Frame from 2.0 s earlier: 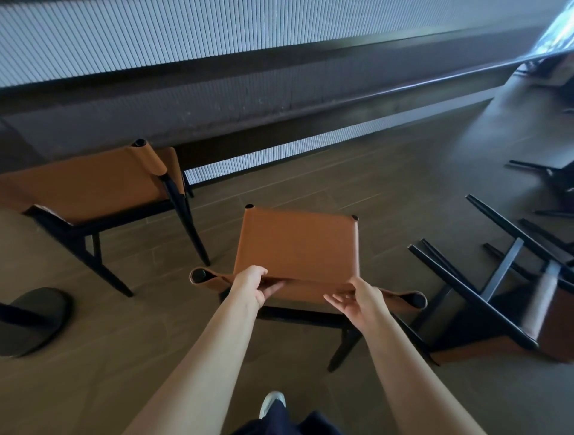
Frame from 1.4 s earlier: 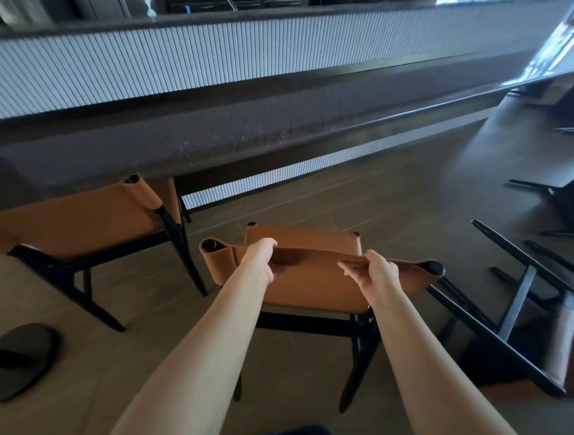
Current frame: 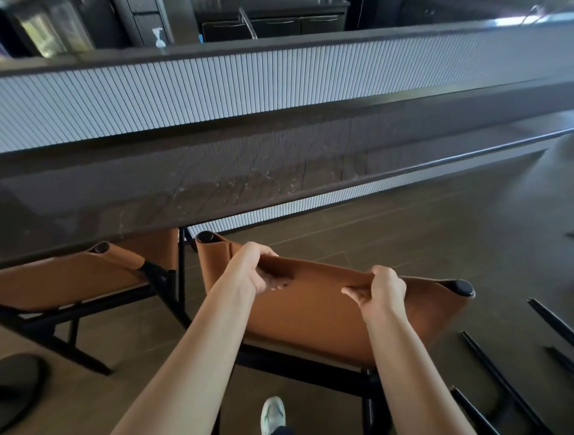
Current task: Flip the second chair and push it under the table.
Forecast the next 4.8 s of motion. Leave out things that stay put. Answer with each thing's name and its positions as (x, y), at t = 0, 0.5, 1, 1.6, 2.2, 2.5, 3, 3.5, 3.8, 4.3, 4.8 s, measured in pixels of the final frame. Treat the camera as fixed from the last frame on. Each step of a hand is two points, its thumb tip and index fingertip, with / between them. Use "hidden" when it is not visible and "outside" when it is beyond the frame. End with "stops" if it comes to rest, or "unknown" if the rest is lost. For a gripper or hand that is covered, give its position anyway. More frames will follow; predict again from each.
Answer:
brown leather chair with black frame: (314, 318) (316, 287) (320, 267) (262, 212) (245, 210) (248, 220) (243, 226) (239, 223) (241, 226) (242, 244) (244, 246)
left hand: (277, 262)/(281, 265) (281, 232)/(286, 233) (282, 223)/(284, 223) (217, 187)/(223, 186) (210, 208)/(207, 201) (211, 218)/(212, 216) (198, 205)/(205, 224) (207, 211)/(213, 227) (216, 226)/(226, 234) (224, 268)/(233, 271) (223, 270)/(232, 270)
right hand: (364, 274)/(366, 272) (366, 241)/(368, 242) (363, 231)/(363, 230) (293, 179)/(297, 175) (273, 197)/(276, 191) (273, 203)/(273, 202) (272, 191)/(281, 206) (271, 205)/(275, 206) (276, 216)/(280, 216) (286, 255)/(289, 250) (286, 259)/(289, 252)

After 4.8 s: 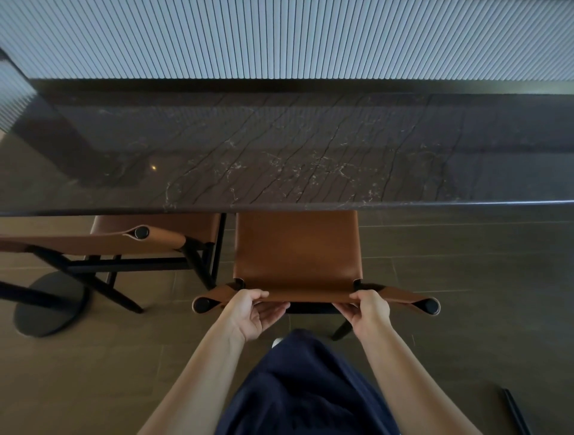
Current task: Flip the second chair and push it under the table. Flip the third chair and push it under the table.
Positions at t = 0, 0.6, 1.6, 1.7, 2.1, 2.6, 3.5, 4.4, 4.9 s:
brown leather chair with black frame: (300, 269) (303, 272) (296, 265) (296, 264) (297, 242) (300, 236) (286, 241) (283, 252) (283, 252)
left hand: (270, 297)/(281, 299) (268, 289)/(275, 297) (264, 299)/(274, 297) (264, 290)/(272, 288) (265, 250)/(271, 245) (279, 238)/(286, 238) (250, 232)/(254, 231) (326, 321)/(343, 319) outside
right hand: (348, 301)/(352, 289) (347, 297)/(349, 288) (337, 302)/(336, 290) (336, 295)/(335, 284) (330, 255)/(329, 248) (348, 239)/(343, 241) (323, 237)/(316, 242) (442, 361)/(417, 351) outside

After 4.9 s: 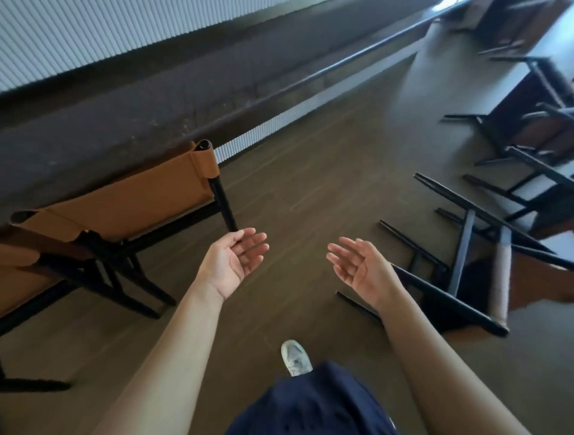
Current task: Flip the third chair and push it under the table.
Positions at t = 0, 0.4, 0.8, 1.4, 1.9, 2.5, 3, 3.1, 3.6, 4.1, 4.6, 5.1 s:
left hand: (242, 234)/(255, 231) (305, 276)/(320, 279) (457, 342)/(476, 353) outside outside outside outside outside outside outside outside (566, 299)/(567, 293)
right hand: (353, 242)/(337, 241) (439, 358)/(417, 344) outside outside outside outside outside outside outside outside outside (560, 295)/(547, 289)

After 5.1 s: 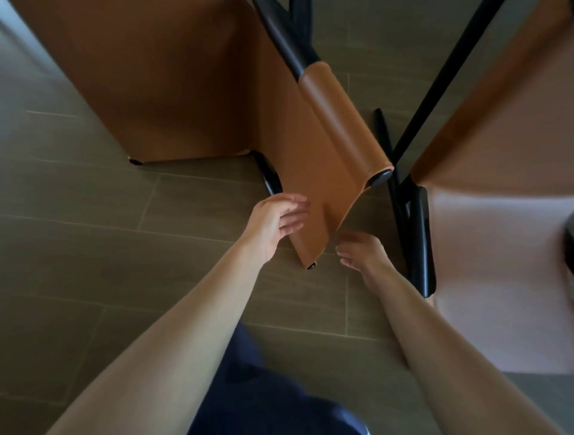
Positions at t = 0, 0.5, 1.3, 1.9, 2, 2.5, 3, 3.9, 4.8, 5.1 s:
brown leather chair with black frame: (242, 103) (243, 119) (225, 91) (174, 55) (167, 38) outside outside outside outside outside
left hand: (293, 207)/(306, 200) (291, 242)/(302, 235) (271, 248)/(283, 236) (276, 244)/(260, 222) (266, 234)/(252, 208) (205, 119)/(201, 85) outside outside outside outside
right hand: (337, 250)/(339, 237) (318, 227)/(320, 243) (302, 230)/(302, 250) (265, 203)/(263, 238) (261, 192)/(258, 226) (204, 26)/(200, 58) outside outside outside outside

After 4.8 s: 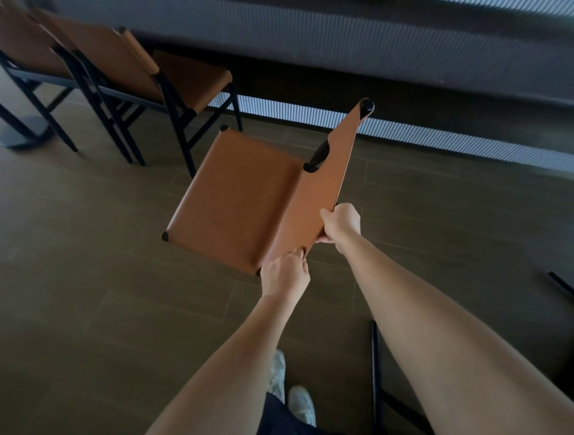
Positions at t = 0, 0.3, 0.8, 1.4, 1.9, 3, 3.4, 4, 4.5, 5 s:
brown leather chair with black frame: (269, 206) (271, 186) (287, 160) (294, 146) (258, 160) (224, 176) (232, 170) (230, 164) (218, 146) (201, 126)
left hand: (301, 253)/(300, 255) (312, 218)/(312, 226) (327, 177)/(329, 184) (325, 176)/(327, 177) (244, 195)/(245, 201) (238, 177)/(257, 200) (230, 179)/(237, 193) (232, 183)/(235, 186) (208, 147)/(214, 147) (184, 103)/(188, 110)
right hand: (326, 212)/(322, 220) (331, 188)/(328, 191) (345, 155)/(338, 159) (344, 151)/(341, 156) (275, 179)/(275, 173) (267, 176)/(267, 179) (277, 166)/(278, 172) (270, 167)/(271, 171) (255, 130)/(251, 133) (237, 96)/(236, 96)

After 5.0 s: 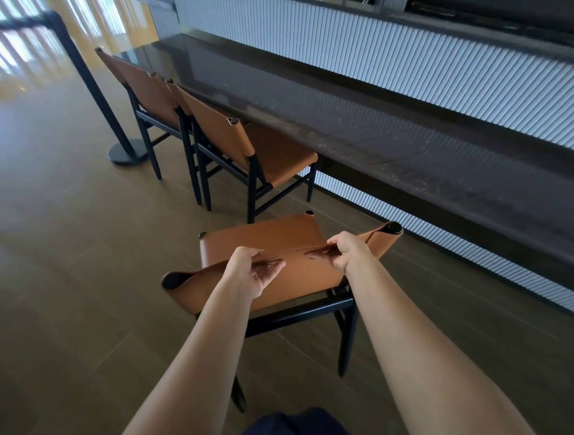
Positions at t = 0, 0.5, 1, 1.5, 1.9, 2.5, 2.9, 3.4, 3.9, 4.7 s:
brown leather chair with black frame: (278, 274) (282, 247) (282, 232) (276, 220) (273, 219) (321, 215) (359, 202) (394, 158) (374, 164) (352, 176)
left hand: (269, 252)/(271, 254) (251, 223)/(254, 228) (247, 192)/(236, 212) (250, 204)/(252, 201) (249, 198)/(249, 190) (303, 179)/(304, 173) (352, 159)/(355, 152) (378, 132)/(380, 126) (357, 146)/(360, 140) (339, 151)/(340, 166)
right hand: (328, 246)/(326, 242) (316, 212)/(315, 214) (310, 202)/(309, 199) (309, 196)/(312, 191) (311, 199)/(316, 195) (367, 199)/(374, 193) (412, 187)/(419, 188) (433, 156)/(441, 156) (403, 168)/(405, 169) (382, 183)/(385, 192)

